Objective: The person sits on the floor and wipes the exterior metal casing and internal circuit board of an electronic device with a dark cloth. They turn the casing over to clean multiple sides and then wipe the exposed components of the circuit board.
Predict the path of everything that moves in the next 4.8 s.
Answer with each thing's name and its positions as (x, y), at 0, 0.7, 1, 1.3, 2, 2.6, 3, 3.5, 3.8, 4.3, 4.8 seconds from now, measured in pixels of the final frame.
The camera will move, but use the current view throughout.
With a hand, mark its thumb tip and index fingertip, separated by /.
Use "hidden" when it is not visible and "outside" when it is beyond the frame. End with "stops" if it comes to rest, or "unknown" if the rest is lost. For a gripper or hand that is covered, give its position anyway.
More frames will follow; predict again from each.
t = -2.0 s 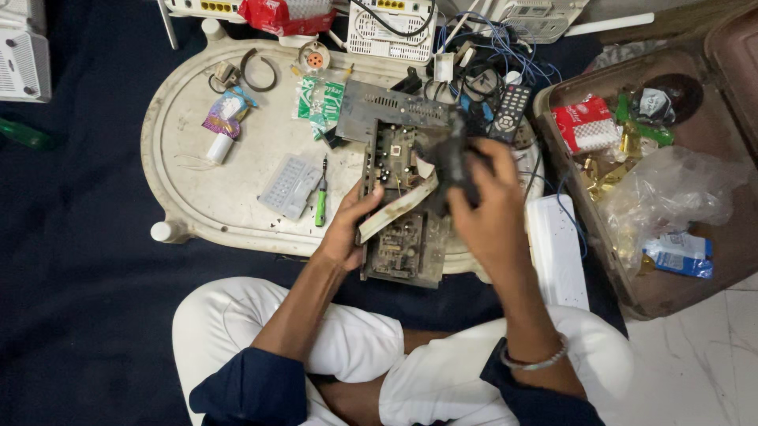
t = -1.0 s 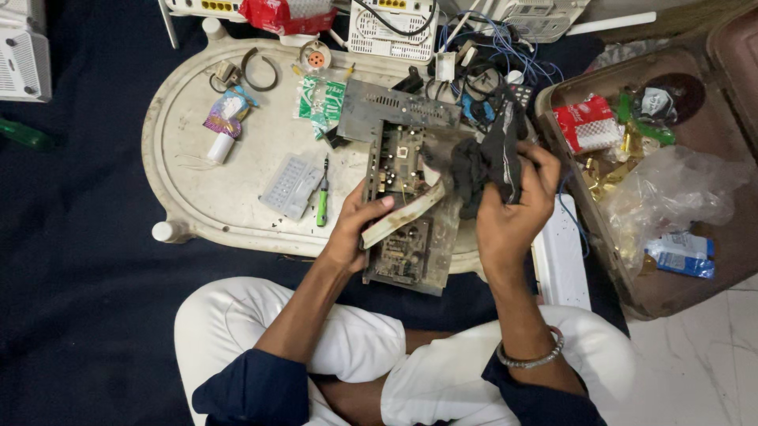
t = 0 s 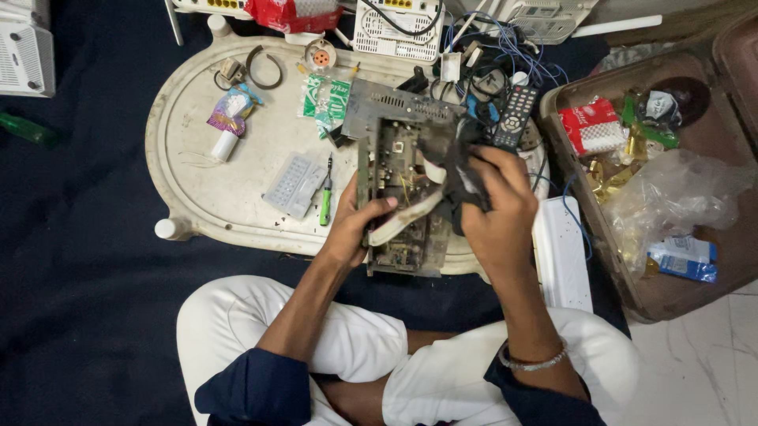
dark cloth: (464, 166) (515, 161) (474, 177) (442, 178) (446, 189) (424, 227) (448, 202) (422, 225) (469, 188) (469, 176) (421, 228)
open metal casing with circuit board: (405, 196) (401, 193) (400, 192) (398, 189) (398, 189) (373, 171) (378, 174) (399, 187) stops
narrow green circuit board strip: (362, 172) (353, 170) (352, 173) (348, 171) (352, 171) (324, 165) (332, 167) (353, 172) stops
left hand: (390, 205)/(387, 167) (379, 201)/(376, 165) (379, 198)/(377, 164) (378, 189)/(376, 164) (381, 184)/(382, 165) (353, 177)/(352, 157) (360, 180)/(360, 157) (383, 197)/(384, 167) (375, 188)/(380, 164) (382, 192)/(379, 165) (372, 178)/(377, 161)
right hand: (473, 187)/(470, 157) (521, 177)/(524, 150) (490, 188)/(481, 163) (443, 209)/(440, 182) (454, 204)/(451, 180) (446, 255)/(424, 227) (470, 233)/(455, 196) (448, 238)/(418, 208) (476, 206)/(469, 174) (465, 192)/(481, 159) (446, 243)/(413, 223)

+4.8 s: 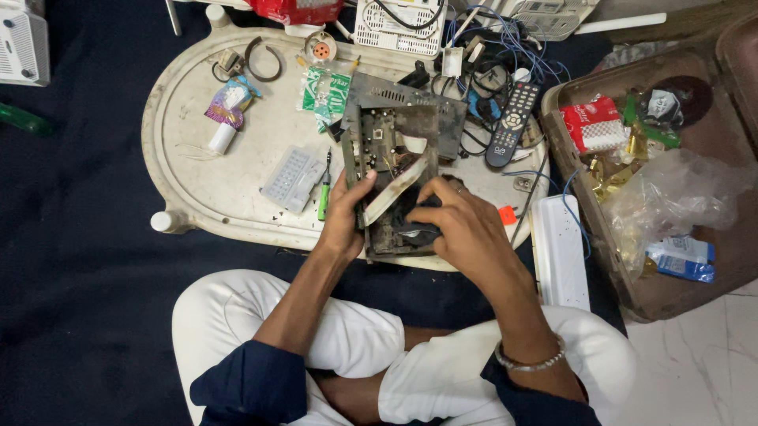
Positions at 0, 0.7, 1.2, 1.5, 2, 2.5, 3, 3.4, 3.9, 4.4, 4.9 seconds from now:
dark cloth: (420, 222) (438, 172) (438, 179) (449, 173) (438, 184) (484, 174) (464, 177) (407, 170) (411, 165) (401, 185) (410, 183)
open metal casing with circuit board: (394, 182) (397, 191) (410, 189) (415, 186) (405, 191) (409, 199) (418, 192) (402, 211) (388, 212) (359, 184) (364, 191)
narrow green circuit board strip: (349, 163) (368, 176) (387, 184) (391, 183) (381, 179) (365, 169) (376, 176) hidden hidden hidden hidden
left hand: (372, 173)/(376, 156) (419, 218)/(400, 171) (421, 220)/(410, 184) (420, 222)/(409, 184) (416, 218)/(404, 179) (383, 192)/(388, 166) (398, 193)/(365, 144) (408, 220)/(405, 175) (400, 218)/(407, 206) (333, 184)/(375, 180) (361, 179)/(372, 168)
right hand: (445, 238)/(412, 218) (427, 202)/(432, 170) (432, 214)/(424, 182) (447, 206)/(429, 172) (438, 208)/(430, 184) (497, 162)/(509, 137) (444, 177)/(461, 161) (410, 194)/(410, 165) (389, 214)/(398, 183) (375, 229)/(382, 200) (419, 197)/(431, 165)

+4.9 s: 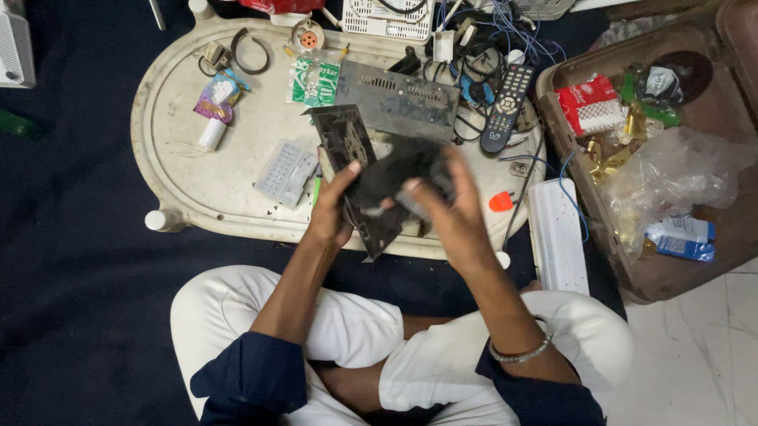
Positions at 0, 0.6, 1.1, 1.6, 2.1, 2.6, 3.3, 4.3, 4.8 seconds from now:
dark cloth: (403, 172) (436, 157) (480, 143) (493, 154) (493, 154) (493, 154) (489, 166) (530, 153) (530, 153)
open metal casing with circuit board: (358, 181) (375, 175) (385, 169) (406, 176) (412, 168) (392, 173) (377, 175) (393, 190) (390, 180)
narrow green circuit board strip: hidden (365, 235) hidden hidden hidden (364, 155) (356, 188) (375, 200) (446, 170)
left hand: (353, 169)/(365, 157) (404, 199)/(373, 138) (412, 206)/(387, 143) (424, 226)/(404, 155) (415, 206)/(370, 136) (362, 171)/(312, 149) (314, 159)/(331, 155) (342, 171)/(357, 171) (325, 167)/(351, 168)
right hand: (412, 186)/(424, 153) (431, 169)/(460, 149) (447, 184)/(479, 143) (438, 163)/(439, 155) (456, 158)/(453, 146) (463, 152)/(449, 149) (452, 183)/(458, 141) (371, 207)/(395, 174) (456, 155)/(458, 153)

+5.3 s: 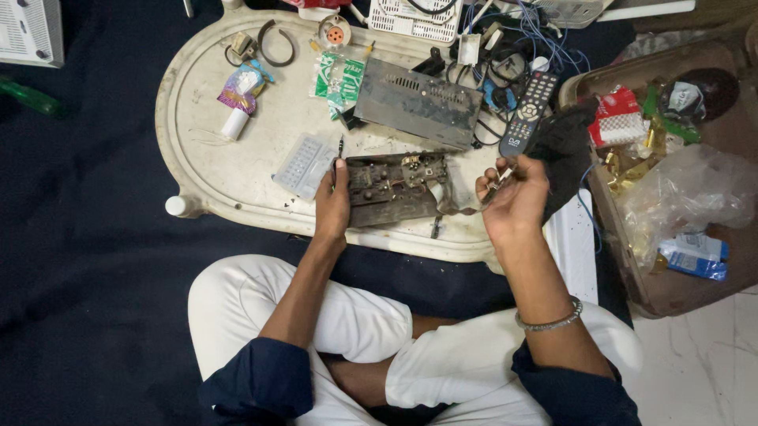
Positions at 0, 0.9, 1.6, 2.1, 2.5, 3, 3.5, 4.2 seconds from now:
narrow green circuit board strip: (499, 182) (490, 186) (466, 184) (436, 184) (412, 181) (373, 164) (354, 176) (358, 183)
left hand: (340, 164)/(347, 171) (359, 190)/(340, 161) (367, 188)/(344, 156) (368, 176)/(350, 158) (404, 199)/(393, 177) (374, 181)/(360, 166) (369, 196)/(342, 163) (370, 212)/(350, 161)
right hand: (522, 157)/(513, 163) (506, 158)/(490, 162) (469, 165)/(458, 168) (435, 176)/(438, 171) (430, 179)/(429, 171) (445, 169)/(438, 160) (443, 171)/(450, 157) (467, 149)/(462, 143)

